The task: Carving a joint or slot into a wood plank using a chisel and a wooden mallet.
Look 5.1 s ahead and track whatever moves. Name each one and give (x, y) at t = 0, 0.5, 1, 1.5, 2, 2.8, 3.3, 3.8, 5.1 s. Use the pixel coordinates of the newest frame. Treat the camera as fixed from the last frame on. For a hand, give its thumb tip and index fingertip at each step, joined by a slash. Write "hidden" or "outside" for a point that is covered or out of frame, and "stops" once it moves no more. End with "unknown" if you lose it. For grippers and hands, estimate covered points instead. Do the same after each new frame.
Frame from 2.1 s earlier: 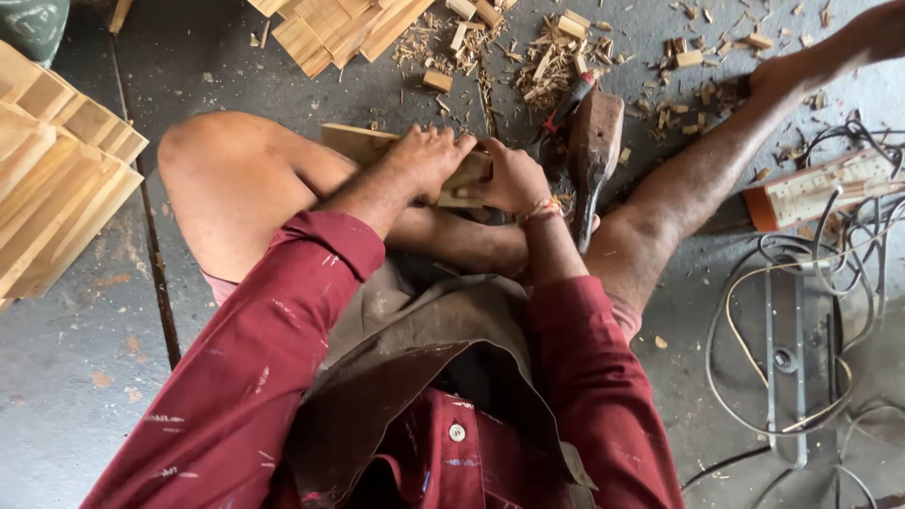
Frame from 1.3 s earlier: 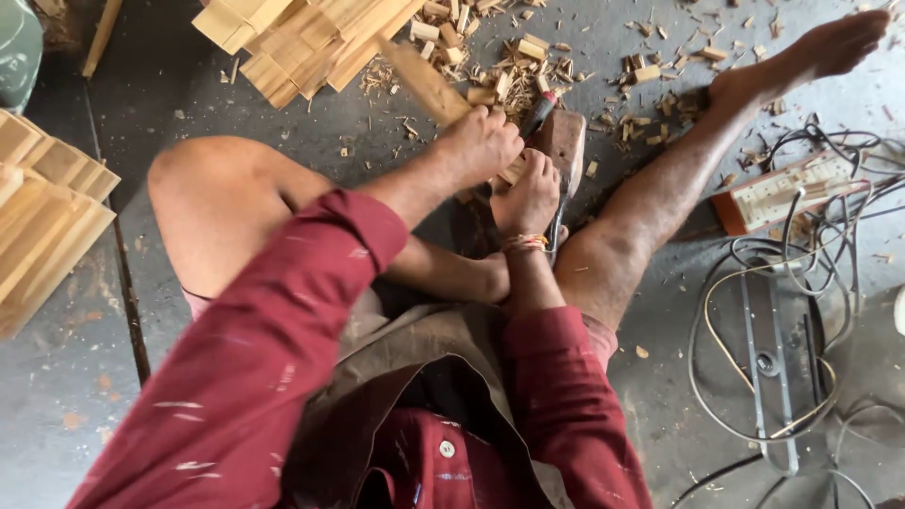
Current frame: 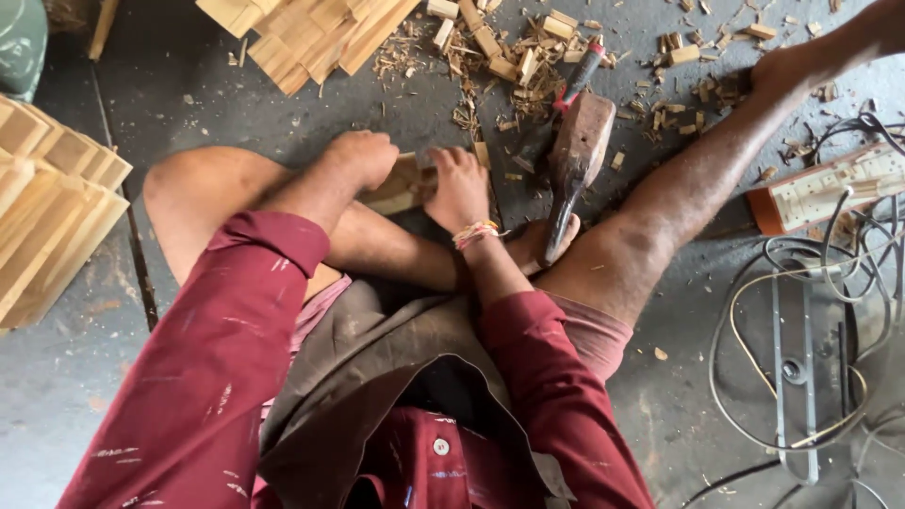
notched wooden plank: (389, 188) (363, 169) (212, 127) stops
chisel with red and black handle: (566, 99) (548, 86) (533, 107) (348, 103) (380, 117) (379, 126) (394, 120) stops
wooden mallet: (577, 158) (577, 158) (577, 158) (577, 158) (579, 156) (575, 156) (574, 147) (586, 115) (683, 178)
left hand: (374, 175)/(384, 166) (386, 197)/(393, 149) (413, 136)/(410, 117) (408, 139)/(412, 130) (438, 153)/(425, 138) (433, 164)/(412, 152) (443, 152)/(439, 125) (448, 153)/(442, 126) (450, 150)/(430, 140)
right hand: (417, 184)/(431, 149) (509, 131)/(536, 126) (523, 145)/(534, 147) (418, 187)/(415, 165) (524, 189)/(566, 188) (530, 187)/(541, 189) (540, 170)/(540, 189) (535, 158)/(542, 170) (623, 152)/(651, 161)

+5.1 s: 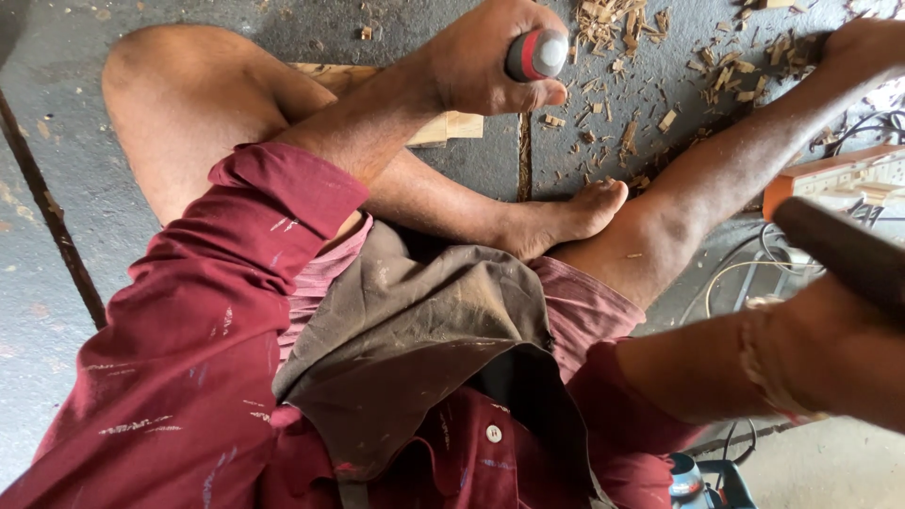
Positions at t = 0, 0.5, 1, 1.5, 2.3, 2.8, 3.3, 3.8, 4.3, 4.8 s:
chisel with red and black handle: (533, 57) (527, 49) (522, 46) (522, 53) (515, 68) (522, 76) (524, 71) (526, 70) (518, 70) (528, 79)
wooden mallet: (855, 257) (693, 130) (815, 152) (872, 287) (617, 174) (609, 170) (631, 178) (880, 354) (645, 126) outside
left hand: (561, 104)/(534, 79) (550, 88)/(527, 74) (546, 88)/(509, 73) (542, 98)/(529, 84) (542, 113)/(507, 97) (543, 111)/(528, 106) (544, 110)/(522, 101) (543, 111)/(530, 95) (537, 107)/(525, 94) (538, 126)/(522, 105)
right hand: (827, 221)/(840, 233) (616, 214)/(637, 176) (700, 178)/(705, 171) (691, 199)/(688, 198) (551, 241)/(551, 245) (544, 234)/(550, 237) (557, 235)/(564, 231) (679, 256)/(671, 268) (626, 207)/(647, 198) (638, 200)/(644, 184)

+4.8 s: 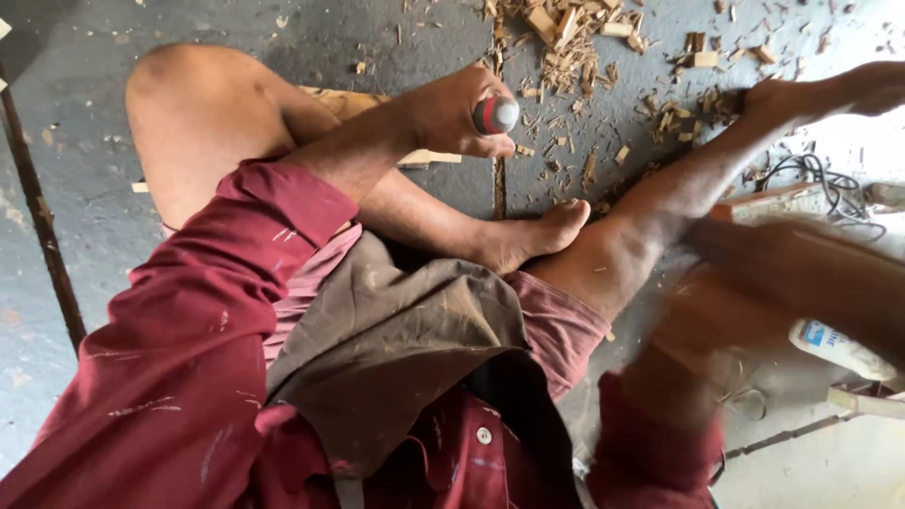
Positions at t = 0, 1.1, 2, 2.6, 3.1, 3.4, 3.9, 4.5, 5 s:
chisel with red and black handle: (492, 116) (485, 132) (484, 123) (487, 119) (480, 132) (492, 126) (481, 113) (540, 111) (547, 117)
wooden mallet: (820, 280) (609, 185) (613, 187) (696, 196) (775, 206) (852, 302) (623, 171) (668, 210) (690, 216)
left hand: (504, 156)/(489, 138) (504, 165)/(487, 153) (502, 157)/(490, 143) (505, 155)/(495, 138) (497, 165)/(484, 147) (506, 162)/(487, 145) (507, 119)/(490, 125) (542, 139)/(535, 121) (539, 141)/(534, 125)
right hand: (597, 215)/(600, 201) (540, 239)/(547, 240) (540, 238)/(545, 243) (615, 211)/(623, 203) (678, 260)/(690, 262) (666, 224)/(667, 215) (544, 232)/(553, 242) (567, 232)/(575, 238) (627, 231)/(623, 237)

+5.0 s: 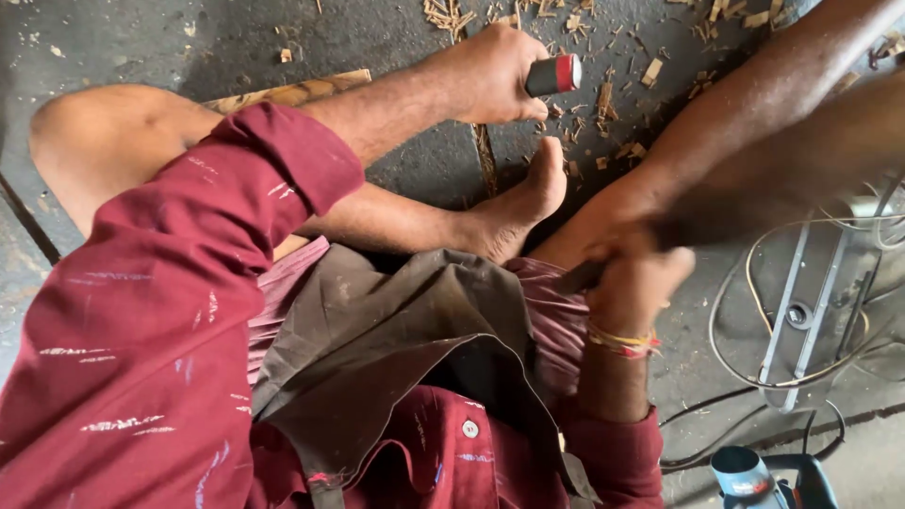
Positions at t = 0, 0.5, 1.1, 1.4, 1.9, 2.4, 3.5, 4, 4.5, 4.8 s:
notched wooden plank: (290, 99) (290, 99) (290, 99) (290, 99) (290, 99) (290, 99) (290, 99) (297, 84) (351, 106) (307, 107)
chisel with red and black handle: (544, 78) (523, 70) (531, 81) (531, 92) (410, 99) (390, 103) (470, 89) (574, 83) (575, 97) (582, 96)
wooden mallet: (756, 187) (654, 147) (768, 204) (774, 228) (696, 163) (512, 156) (528, 140) stops
left hand: (537, 112)/(530, 92) (531, 101)/(528, 74) (536, 109)/(532, 90) (534, 127)/(530, 101) (451, 131)/(410, 122) (425, 99)/(402, 119) (398, 87)/(428, 6) (379, 115)/(366, 48) (370, 103)/(377, 67) (364, 115)/(375, 57)
right hand: (656, 219)/(651, 227) (567, 224)/(576, 229) (635, 219)/(652, 222) (671, 223)/(675, 225) (575, 231)/(597, 211) (558, 219)/(572, 209) (453, 169)/(455, 156) (523, 135)/(520, 140) (527, 147)/(523, 147) (524, 148)/(522, 148)

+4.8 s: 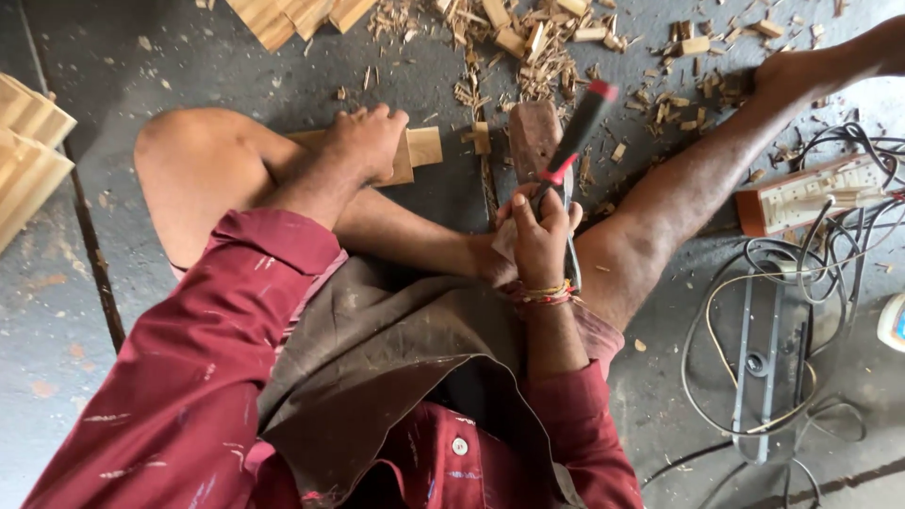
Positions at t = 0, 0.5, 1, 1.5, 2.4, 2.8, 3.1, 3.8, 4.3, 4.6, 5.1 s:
notched wooden plank: (339, 156) (299, 142) stops
chisel with red and black handle: (561, 158) (451, 108) (440, 114) (423, 91) (449, 99) (446, 93) (443, 95) (434, 95) (434, 98) (436, 96) (431, 110)
wooden mallet: (539, 153) (539, 153) (524, 175) (527, 185) (537, 173) (537, 174) (597, 155) (579, 81) (531, 95) (693, 138) (502, 117)
left hand: (381, 169)/(395, 127) (473, 142)/(467, 127) (472, 141)/(444, 126) (444, 119)/(441, 114) (474, 129)/(455, 121) (470, 125)/(451, 117) (462, 124)/(442, 116) (457, 123)/(442, 118) (455, 125)/(446, 116) (455, 133)/(444, 126) (453, 136)/(440, 131)
right hand: (517, 195)/(515, 195) (440, 188)/(474, 149) (526, 225)/(574, 188) (528, 243)/(570, 235) (538, 216)/(547, 215) (537, 216)/(548, 218) (563, 223)/(574, 228) (537, 192)/(562, 151) (588, 165)/(606, 166) (551, 170)/(566, 157) (544, 191)/(561, 173)

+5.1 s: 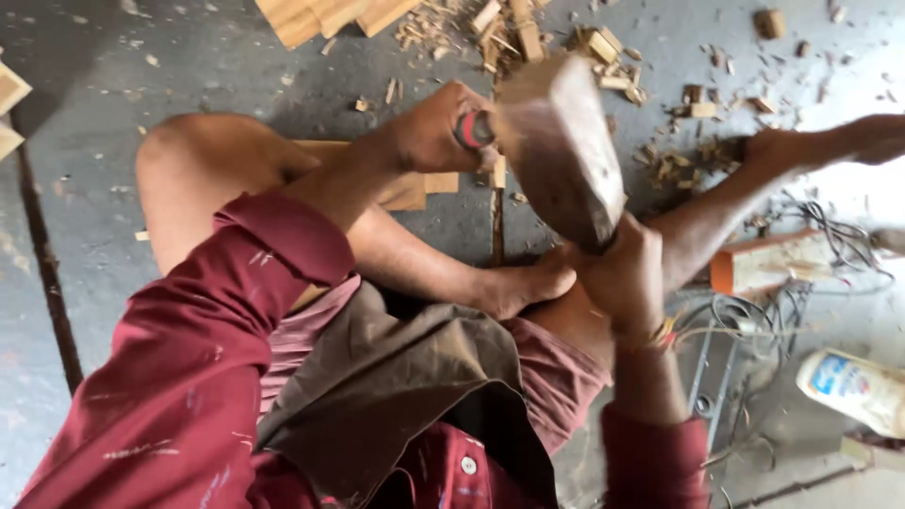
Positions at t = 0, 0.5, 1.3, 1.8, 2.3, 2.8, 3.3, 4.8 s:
chisel with red and black handle: (472, 130) (490, 148) (487, 143) (485, 136) (487, 140) (488, 131) (487, 139) (478, 163)
wooden mallet: (566, 167) (574, 227) (576, 216) (635, 232) (813, 313) (807, 257) (575, 169) (562, 211)
left hand: (491, 162)/(477, 153) (513, 183)/(490, 176) (512, 176)/(489, 169) (510, 166)/(483, 158) (509, 174)/(495, 166) (510, 170)/(500, 161) (508, 166)/(505, 167) (503, 194)/(482, 187)
right hand: (573, 238)/(594, 224) (521, 280)/(527, 285) (522, 270)/(528, 280) (550, 273)/(556, 275) (846, 312)/(822, 334) (628, 235)/(651, 227) (590, 251)/(616, 230) (512, 265)/(520, 275)

